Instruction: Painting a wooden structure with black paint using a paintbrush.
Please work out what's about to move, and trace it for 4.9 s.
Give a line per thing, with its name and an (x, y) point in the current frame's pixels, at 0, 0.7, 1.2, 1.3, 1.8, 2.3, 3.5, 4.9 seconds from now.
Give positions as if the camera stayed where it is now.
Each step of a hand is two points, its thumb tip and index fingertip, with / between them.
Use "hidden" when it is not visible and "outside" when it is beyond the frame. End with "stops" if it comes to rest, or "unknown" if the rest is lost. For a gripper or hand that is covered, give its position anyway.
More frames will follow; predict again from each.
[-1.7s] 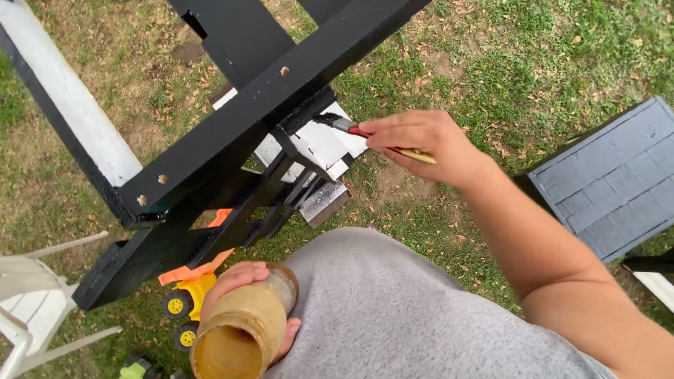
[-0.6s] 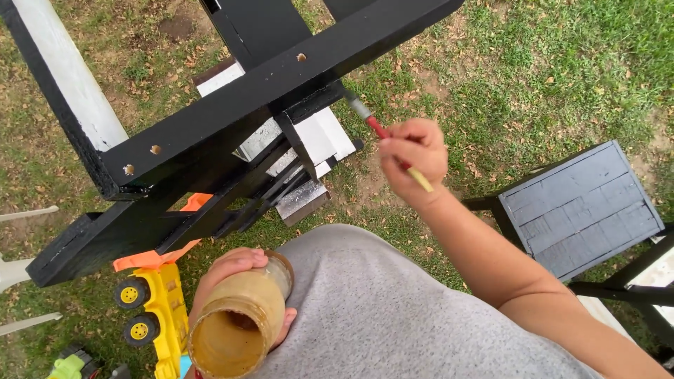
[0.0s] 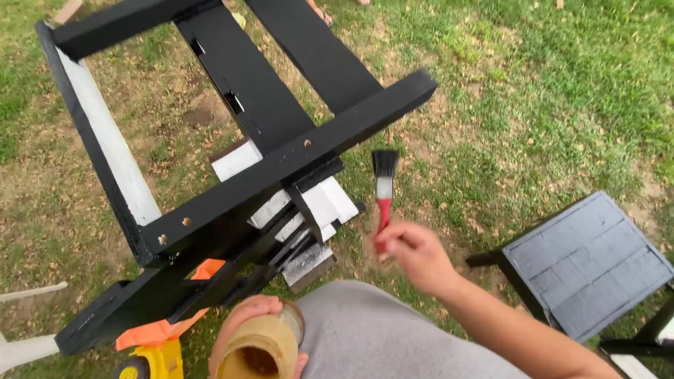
red-handled paintbrush: (384, 208) (318, 220) (405, 167) (362, 182) (374, 166) (356, 199) (384, 156) (402, 205)
yellow-stained glass jar: (261, 345) (202, 357) (173, 358) (174, 355) (176, 354) (172, 352) (166, 355) (199, 320)
left hand: (308, 351)/(272, 303) (249, 372)/(226, 313) (218, 374)/(198, 314) (220, 371)/(198, 311) (221, 372)/(198, 309) (217, 372)/(194, 311) (212, 373)/(187, 312) (241, 325)/(210, 286)
right hand: (392, 243)/(377, 237) (332, 235)/(313, 217) (396, 188)/(396, 166) (362, 203)/(358, 180) (377, 188)/(368, 172) (360, 217)/(354, 206) (397, 164)/(390, 156) (419, 225)/(395, 207)

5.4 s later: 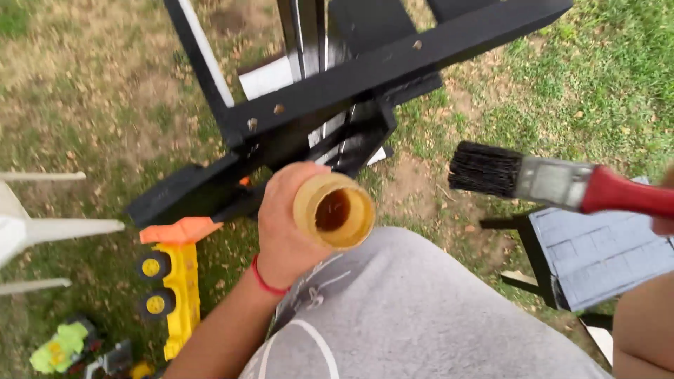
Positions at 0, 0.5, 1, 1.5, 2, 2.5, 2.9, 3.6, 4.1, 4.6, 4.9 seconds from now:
red-handled paintbrush: (469, 207) (382, 339) (289, 357) (365, 281) (542, 170) (543, 81) (478, 103) (489, 80) (488, 88) (513, 93) (481, 97)
yellow-stained glass jar: (329, 208) (295, 261) (273, 292) (296, 267) (346, 223) (389, 201) (367, 187) (331, 173) (337, 166) (337, 168) (337, 173)
left hand: (364, 226)/(324, 173) (297, 251)/(278, 221) (268, 272)/(260, 249) (310, 273)/(287, 232) (364, 247)/(355, 198) (422, 219)/(396, 170) (396, 206)/(376, 154) (364, 200)/(347, 143) (367, 195)/(353, 134) (367, 197)/(353, 136) (366, 201)/(354, 142)

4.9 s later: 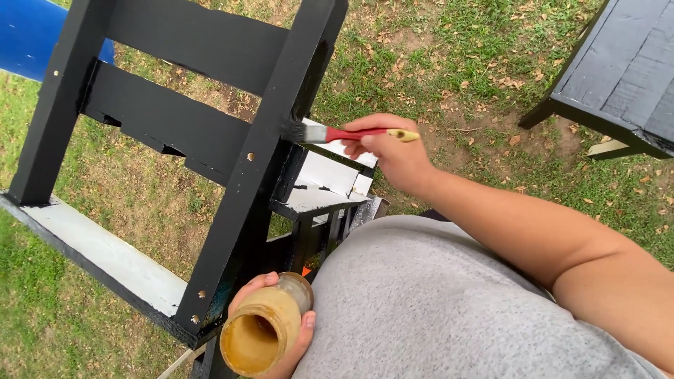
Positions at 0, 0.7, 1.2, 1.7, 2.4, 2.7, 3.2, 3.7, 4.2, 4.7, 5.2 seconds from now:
red-handled paintbrush: (340, 135) (360, 88) (363, 70) (347, 145) (324, 187) (366, 106) (372, 51) (360, 52) (385, 102) (396, 98) (371, 27)
yellow-stained glass jar: (265, 322) (266, 330) (269, 325) (271, 322) (271, 333) (271, 336) (275, 327) (284, 322) (292, 321) (291, 316) (281, 326)
left hand: (312, 315)/(263, 279) (313, 320)/(264, 286) (317, 320)/(268, 282) (319, 316)/(270, 280) (319, 323)/(265, 287) (321, 327)/(266, 291) (323, 325)/(274, 290) (329, 320)/(273, 290) (336, 318)/(284, 294) (332, 315)/(277, 289) (323, 324)/(272, 296)
right hand: (363, 142)/(347, 128) (373, 103)/(361, 89) (382, 79)/(372, 65) (367, 148)/(350, 139) (343, 195)/(328, 185) (380, 128)/(370, 105) (385, 66)/(381, 84) (375, 76)/(360, 64) (402, 131)/(392, 125) (407, 122)/(408, 117) (384, 32)/(401, 42)

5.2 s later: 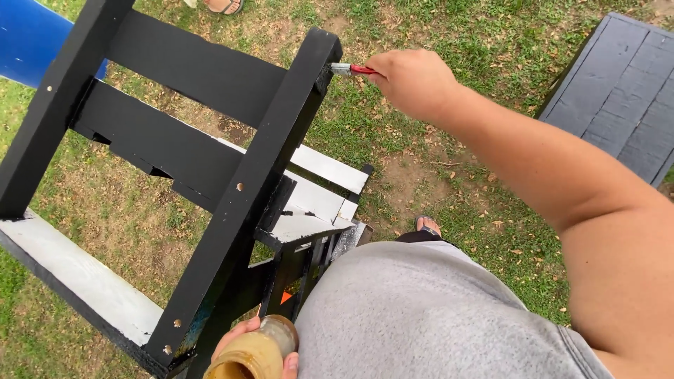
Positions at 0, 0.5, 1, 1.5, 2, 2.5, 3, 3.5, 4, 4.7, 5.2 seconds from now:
red-handled paintbrush: (360, 69) (359, 70) (374, 74) (357, 81) (348, 92) (345, 144) (352, 88) (372, 73) (365, 116) (379, 95) (392, 64)
yellow-stained glass jar: (254, 355) (257, 358) (266, 367) (258, 371) (254, 369) (255, 359) (255, 370) (254, 372) (252, 367) (254, 371) (255, 364)
left hand: (297, 354)/(247, 323) (301, 358)/(255, 326) (312, 362)/(264, 322) (304, 362)/(261, 327) (301, 361)/(253, 332) (301, 356)/(252, 319) (299, 362)/(258, 332) (298, 367)/(244, 336) (297, 364)/(243, 333) (300, 366)/(247, 335) (300, 362)/(250, 330)
right hand: (372, 75)/(388, 85) (370, 77)/(382, 91) (386, 84)/(387, 97) (362, 100)/(351, 101) (354, 107)/(354, 122) (354, 155)/(343, 159) (359, 97)/(364, 114) (375, 86)/(369, 99) (375, 125)/(367, 121) (388, 106)/(379, 112) (406, 76)/(387, 73)

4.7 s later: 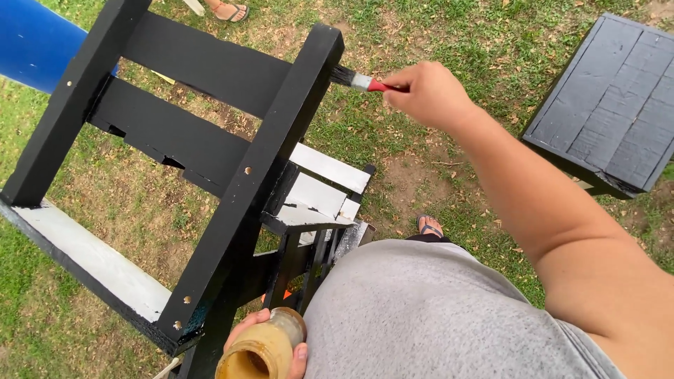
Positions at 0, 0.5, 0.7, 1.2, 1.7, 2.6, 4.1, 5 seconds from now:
red-handled paintbrush: (379, 86) (391, 57) (369, 75) (365, 33) (407, 39) (376, 65) (345, 152) (335, 180)
right hand: (387, 97)/(379, 103) (404, 68)/(386, 66) (385, 75)/(395, 92) (376, 27)/(381, 46) (410, 55)/(401, 59) (381, 76)/(375, 67) (358, 153)/(367, 172) (347, 184)/(342, 202)

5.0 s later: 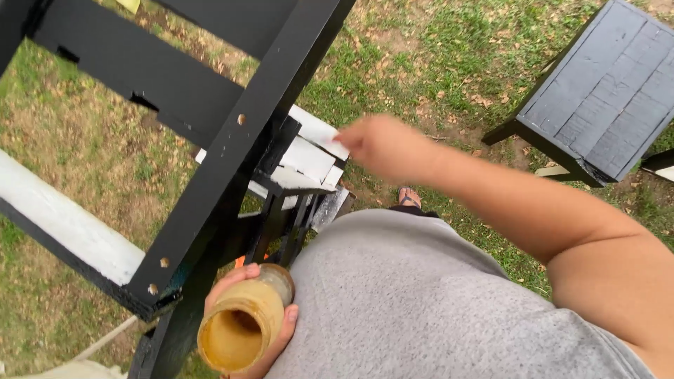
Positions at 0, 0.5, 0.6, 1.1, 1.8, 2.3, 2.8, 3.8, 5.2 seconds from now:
red-handled paintbrush: (339, 138) (405, 63) (393, 94) (389, 89) (337, 83) (353, 116) (359, 53) (355, 88) (376, 68)
yellow-stained glass jar: (244, 319) (247, 332) (248, 331) (254, 332) (254, 328) (255, 317) stops
left hand: (294, 309)/(244, 270) (296, 319)/(246, 282) (298, 317)/(250, 283) (304, 316)/(254, 280) (304, 317)/(251, 281) (306, 309)/(255, 267) (300, 311)/(250, 273) stops
right hand: (353, 143)/(344, 163) (413, 86)/(400, 85) (398, 109)/(392, 111) (397, 94)/(383, 96) (345, 88)/(328, 91) (361, 121)/(349, 115) (367, 63)/(354, 57) (364, 88)/(358, 96) (381, 80)/(368, 69)

